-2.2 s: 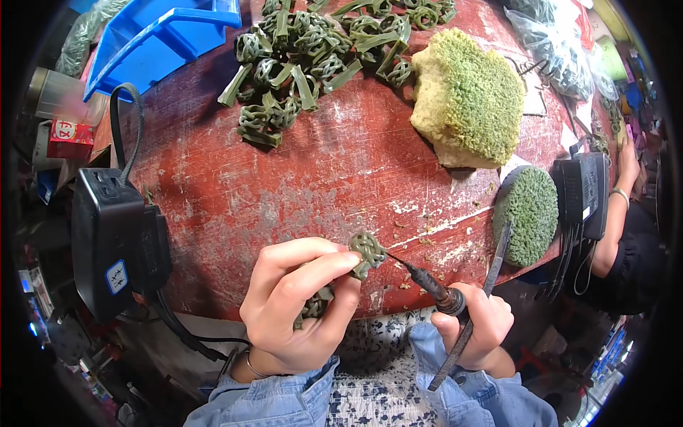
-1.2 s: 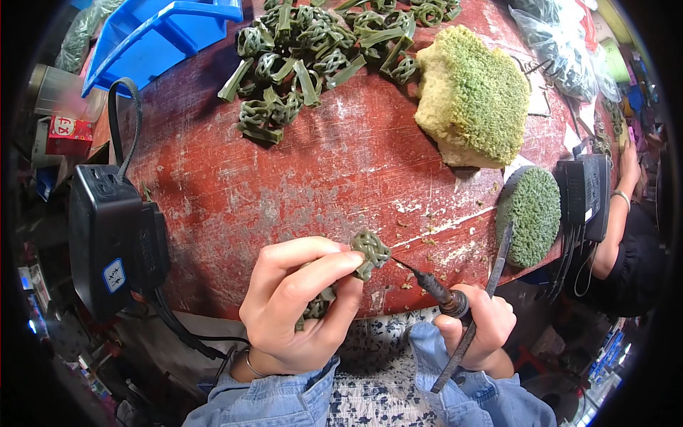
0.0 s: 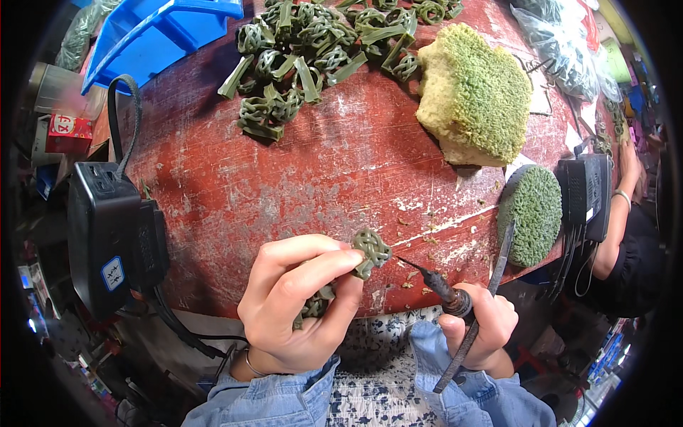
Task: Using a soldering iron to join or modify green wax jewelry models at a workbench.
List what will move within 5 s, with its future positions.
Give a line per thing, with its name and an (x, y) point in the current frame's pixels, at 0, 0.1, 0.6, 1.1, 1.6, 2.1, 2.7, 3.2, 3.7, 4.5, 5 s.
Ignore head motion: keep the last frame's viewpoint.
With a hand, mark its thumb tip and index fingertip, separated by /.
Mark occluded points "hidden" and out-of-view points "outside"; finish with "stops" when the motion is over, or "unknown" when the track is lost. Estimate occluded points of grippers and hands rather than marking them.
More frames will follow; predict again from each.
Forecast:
black soldering iron: (448, 295) (447, 295) (439, 292) (439, 294) (439, 296) (465, 303) (536, 249) (451, 302) (547, 280) (553, 368) (543, 397)
flat metal scraping blade: (482, 313) (483, 313) (478, 311) (477, 312) (477, 313) (492, 314) (544, 287) (484, 310) (524, 288) (504, 342) (512, 368)
green wax lattice ring model: (370, 250) (370, 250) (370, 250) (372, 250) (367, 252) (368, 252) (371, 259) (368, 258) (377, 285) (423, 312) (424, 338)
bunch of green wax ring models: (314, 304) (314, 304) (316, 303) (316, 304) (314, 306) (314, 306) (314, 308) (312, 304) (312, 297) (360, 320) (363, 344)

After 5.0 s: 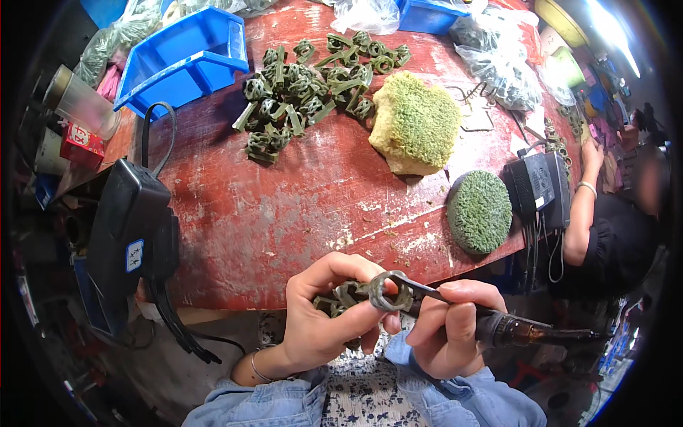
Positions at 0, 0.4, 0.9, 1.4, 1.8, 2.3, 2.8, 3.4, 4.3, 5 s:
black soldering iron: (512, 330) (515, 359) (461, 284) (441, 279) (479, 255) (490, 256) (492, 252) (494, 260) (495, 265) (491, 247)
flat metal scraping blade: (470, 305) (478, 332) (477, 293) (449, 281) (470, 251) (460, 250) (460, 245) (460, 249) (468, 258) (458, 247)
green wax lattice ring model: (390, 291) (402, 316) (364, 272) (355, 248) (364, 254) (375, 250) (387, 245) (395, 244) (391, 255) (390, 255)
bunch of green wax ring models: (341, 299) (348, 324) (321, 300) (313, 269) (323, 265) (331, 264) (345, 262) (349, 260) (344, 264) (342, 263)
left hand: (382, 303)/(381, 280) (388, 329)/(390, 306) (351, 289)/(347, 269) (344, 261)/(339, 232) (344, 253)/(352, 239) (358, 252)/(369, 228) (375, 257)/(382, 228) (384, 261)/(385, 231) (377, 268)/(388, 243) (371, 267)/(383, 242)
right hand: (463, 308)/(440, 283) (458, 329)/(446, 300) (423, 286)/(450, 268) (410, 298)/(421, 270) (437, 250)/(427, 234) (429, 253)/(421, 243) (439, 244)/(432, 237) (441, 249)/(438, 238) (441, 261)/(429, 258) (443, 252)/(433, 244)

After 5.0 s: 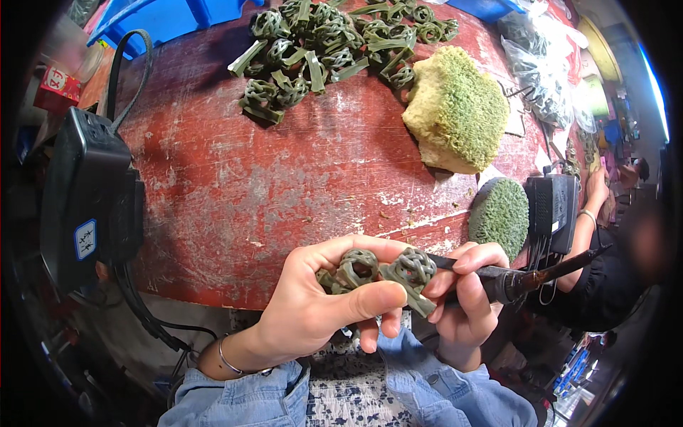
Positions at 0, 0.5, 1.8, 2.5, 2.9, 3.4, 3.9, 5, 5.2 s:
black soldering iron: (526, 282) (529, 269) (545, 272) (494, 282) (491, 278) (471, 248) (474, 247) (566, 305) (563, 311)
flat metal scraping blade: (491, 273) (489, 263) (517, 265) (473, 263) (471, 254) (455, 239) (454, 250) (544, 290) (538, 295)
green wax lattice ring model: (413, 271) (416, 272) (408, 272) (418, 259) (419, 253) outside hidden hidden hidden
bunch of green wax ring models: (351, 272) (354, 273) (353, 294) (342, 279) (347, 279) outside hidden hidden hidden
left hand: (392, 287)/(402, 249) (401, 288)/(410, 257) (390, 287)/(406, 244) (398, 290)/(382, 229) (399, 279)/(394, 236) outside outside (428, 334)/(440, 279) (425, 334)/(432, 281)
right hand: (475, 277)/(461, 263) (481, 266)/(459, 252) (515, 257)/(487, 270) (432, 285)/(425, 260) (420, 285)/(419, 260) (429, 254)/(415, 246) (433, 254)/(419, 253) (536, 298)/(515, 271) (529, 302)/(510, 275)

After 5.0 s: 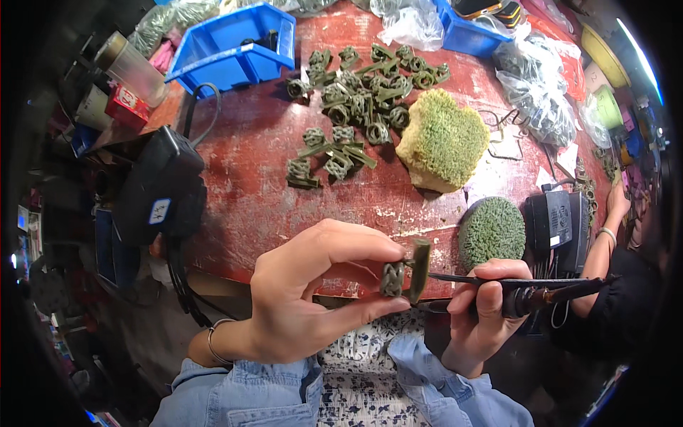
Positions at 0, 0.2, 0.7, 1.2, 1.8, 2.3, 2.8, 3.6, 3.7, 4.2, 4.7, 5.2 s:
black soldering iron: (537, 298) (529, 300) (511, 274) (508, 248) (462, 259) (457, 275) (461, 290) (425, 284) (423, 289) (419, 291) (415, 289) (411, 284)
flat metal scraping blade: (510, 282) (500, 284) (481, 264) (475, 252) (436, 254) (441, 257) (457, 261) (445, 294) (444, 297) stops
green wax lattice ring model: (403, 274) (402, 278) (395, 284) (389, 281) (392, 268) (384, 263) (384, 259) (358, 232) (358, 230) stops
left hand: (392, 306)/(387, 246) (392, 307)/(387, 253) (384, 311)/(378, 267) (369, 289)/(376, 257) (381, 292)/(386, 243) (378, 280)/(387, 240) (365, 251)/(382, 241) (355, 251)/(350, 217) (355, 251)/(349, 214) (358, 252)/(346, 213) (363, 257)/(345, 211) (365, 258)/(346, 211)
right hand: (496, 285)/(482, 265) (486, 287)/(475, 267) (457, 266)/(444, 263) (477, 245)/(455, 249) (404, 269)/(396, 251) (397, 285)/(394, 266) (402, 285)/(400, 263) (392, 303)/(422, 275) (393, 305)/(423, 284) (394, 307)/(425, 289) (394, 306)/(423, 289) (391, 301)/(421, 287)

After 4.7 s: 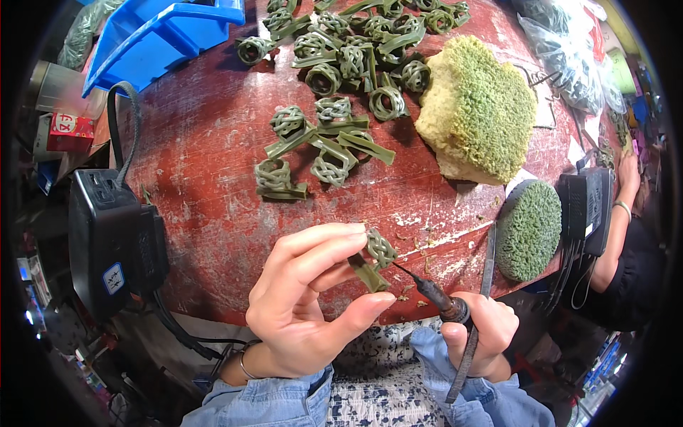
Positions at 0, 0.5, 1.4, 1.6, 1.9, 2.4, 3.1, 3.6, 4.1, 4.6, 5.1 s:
black soldering iron: (445, 303) (439, 298) (476, 274) (488, 273) (482, 283) (464, 292) (459, 311) (530, 243) (546, 279) (441, 306) (442, 307)
flat metal scraping blade: (479, 315) (477, 314) (479, 304) (485, 298) (482, 299) (469, 306) (491, 318) (541, 290) (552, 313) (480, 318) (481, 318)
green wax lattice ring model: (375, 256) (374, 254) (406, 272) (410, 275) (406, 279) (399, 280) (394, 263) (379, 264) (391, 261) (380, 254) (380, 254)
left hand: (386, 297)/(354, 236) (389, 295)/(354, 235) (402, 300)/(394, 252) (399, 304)/(385, 245) (394, 305)/(388, 248) (387, 298)/(382, 268) (377, 283)/(374, 259) (369, 280)/(362, 262) (374, 276)/(369, 258) (369, 276)/(361, 255) (367, 276)/(361, 254)
right hand: (423, 329)/(453, 299) (419, 324)/(451, 297) (410, 296)/(433, 255) (417, 302)/(436, 268) (415, 301)/(435, 269) (403, 305)/(422, 267) (427, 328)/(457, 303) (505, 264)/(527, 264) (514, 292)/(526, 283) (415, 334)/(453, 304) (415, 334)/(454, 304)

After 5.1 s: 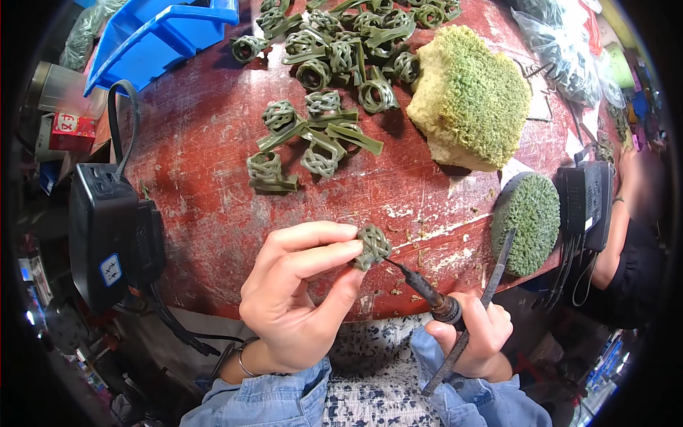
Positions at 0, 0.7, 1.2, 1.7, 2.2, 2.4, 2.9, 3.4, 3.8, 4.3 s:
black soldering iron: (438, 302) (442, 304) (434, 302) (516, 226) (449, 303) (443, 302) (440, 299) (443, 302) (439, 300) (447, 304)
flat metal scraping blade: (478, 314) (480, 315) (476, 313) (535, 272) (484, 314) stops
right hand: (410, 330)/(451, 299) (411, 329)/(451, 301) (409, 327)/(450, 299) (503, 248)/(527, 252) (422, 328)/(460, 297) (415, 327)/(455, 298) stops

